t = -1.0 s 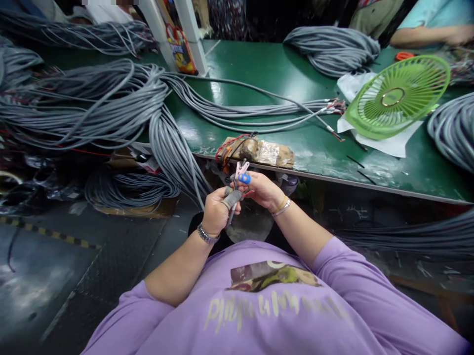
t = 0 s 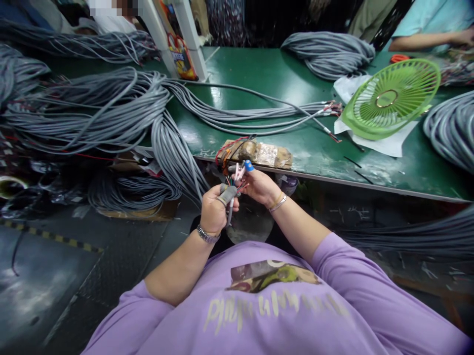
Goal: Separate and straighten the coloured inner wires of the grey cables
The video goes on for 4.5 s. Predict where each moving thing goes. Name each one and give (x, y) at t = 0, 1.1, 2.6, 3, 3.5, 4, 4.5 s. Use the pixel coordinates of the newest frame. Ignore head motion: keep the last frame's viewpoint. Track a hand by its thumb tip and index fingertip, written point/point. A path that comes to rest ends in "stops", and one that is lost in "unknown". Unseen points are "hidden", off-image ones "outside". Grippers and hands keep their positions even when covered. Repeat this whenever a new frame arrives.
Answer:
left hand: (236, 188)/(235, 195) (233, 194)/(232, 203) (237, 188)/(235, 194) (234, 193)/(232, 199) (233, 186)/(233, 193) (234, 191)/(232, 198) (246, 207)/(242, 210)
right hand: (244, 159)/(236, 172) (237, 189)/(239, 191) (246, 156)/(239, 171) (248, 159)/(236, 173) (246, 158)/(236, 171) (249, 161)/(236, 177) (235, 195)/(239, 196)

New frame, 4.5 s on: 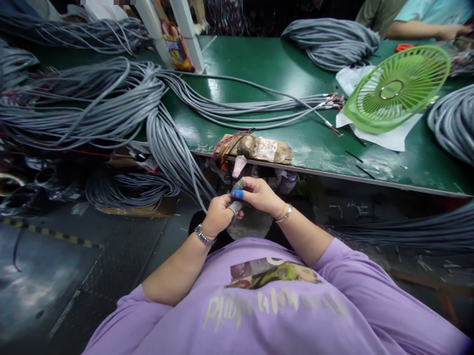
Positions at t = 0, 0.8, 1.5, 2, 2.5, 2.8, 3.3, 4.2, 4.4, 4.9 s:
grey cable with coloured inner wires: (233, 212) (233, 209) (234, 210) (231, 211) (233, 202) (233, 204) (231, 208) (232, 207) (233, 210) (236, 212)
left hand: (246, 203)/(241, 206) (234, 194)/(235, 198) (236, 197)/(236, 205) (231, 193)/(234, 198) (238, 185)/(237, 190) (238, 185)/(237, 191) (233, 188)/(235, 194) (233, 188)/(234, 193) (235, 194)/(236, 199) (240, 197)/(240, 202)
right hand: (234, 191)/(238, 192) (237, 188)/(241, 191) (233, 191)/(238, 193) (252, 165)/(245, 178) (249, 152)/(237, 170) (247, 148)/(235, 164) (246, 155)/(233, 167) (248, 156)/(234, 175) (238, 177)/(239, 186) (242, 186)/(242, 188)

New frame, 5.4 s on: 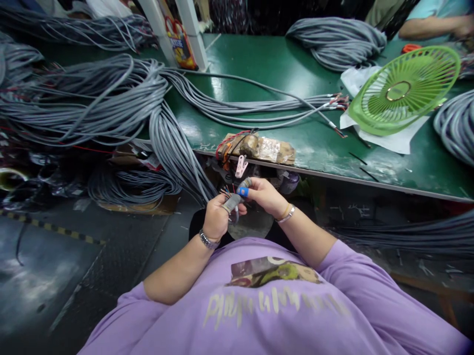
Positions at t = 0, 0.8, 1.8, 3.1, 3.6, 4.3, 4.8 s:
grey cable with coloured inner wires: (236, 211) (236, 203) (234, 205) (235, 204) (234, 203) (228, 223) (220, 207)
left hand: (240, 196)/(240, 201) (239, 183)/(240, 189) (235, 183)/(237, 188) (234, 189)/(235, 188) (236, 189)/(234, 193) (235, 224)/(237, 220) (215, 194)/(219, 189)
right hand: (237, 192)/(241, 192) (249, 153)/(240, 169) (246, 156)/(239, 168) (247, 155)/(236, 167) (247, 152)/(238, 163) (264, 174)/(260, 179) (305, 138)/(300, 140)

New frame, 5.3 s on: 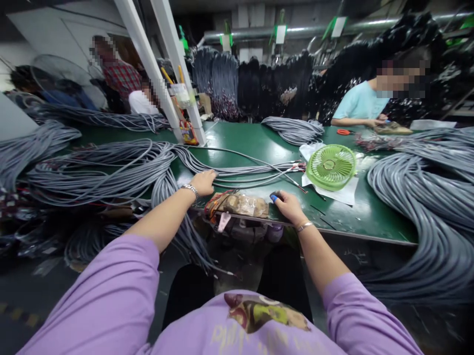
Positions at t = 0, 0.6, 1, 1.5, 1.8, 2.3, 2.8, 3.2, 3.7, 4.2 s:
bunch of grey cables: (226, 184) (227, 185) (221, 188) (219, 187) (198, 145) (238, 188) (255, 243) (221, 256) (146, 267) (189, 260)
left hand: (211, 188)/(218, 178) (217, 187)/(216, 183) (207, 188)/(209, 185) (210, 189)/(205, 186) (195, 152)/(190, 152) (232, 195)/(225, 190) (245, 241)/(239, 236) (225, 270)/(222, 272) (176, 255)/(189, 268) (214, 257)/(215, 252)
right hand: (272, 198)/(271, 199) (272, 197)/(271, 201) (271, 196)/(270, 198) (272, 196)/(271, 199) (273, 197)/(271, 199) (275, 195)/(276, 186) unknown

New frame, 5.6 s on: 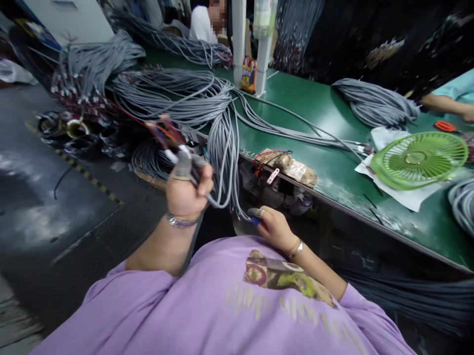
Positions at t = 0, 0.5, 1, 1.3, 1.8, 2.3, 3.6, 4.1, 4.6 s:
bunch of grey cables: (191, 168) (237, 202) (256, 202) (248, 200) (247, 197) (241, 195) (248, 200) stops
left hand: (191, 151)/(206, 168) (250, 200)/(254, 200) (270, 203)/(267, 212) (264, 201)/(257, 209) (262, 199)/(257, 207) (257, 196)/(254, 200) (262, 202)/(258, 208) stops
right hand: (258, 220)/(252, 217) (274, 216)/(270, 213) (267, 198)/(265, 200) (262, 192)/(263, 193) (262, 191)/(261, 195) (262, 198)/(263, 203) stops

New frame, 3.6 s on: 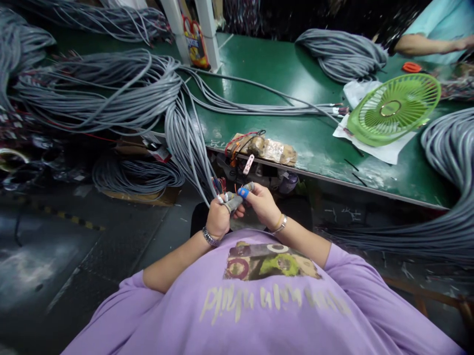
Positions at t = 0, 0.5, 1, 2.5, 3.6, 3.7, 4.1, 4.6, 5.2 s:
bunch of grey cables: (226, 199) (224, 199) (227, 198) (230, 183) (229, 188) (229, 188) (229, 184) (230, 183) (227, 185)
left hand: (242, 197)/(240, 204) (239, 195)/(238, 201) (242, 196)/(240, 202) (246, 184)/(242, 188) (246, 188)/(241, 196) (245, 187)/(240, 195) (245, 182)/(241, 188) (246, 182)/(242, 188) (241, 183)/(239, 187)
right hand: (238, 189)/(244, 195) (239, 192)/(243, 195) (239, 191)/(244, 194) (256, 156)/(252, 169) (257, 153)/(245, 166) (254, 154)/(246, 166) (252, 154)/(245, 165) (254, 152)/(244, 163) (251, 157)/(246, 164)

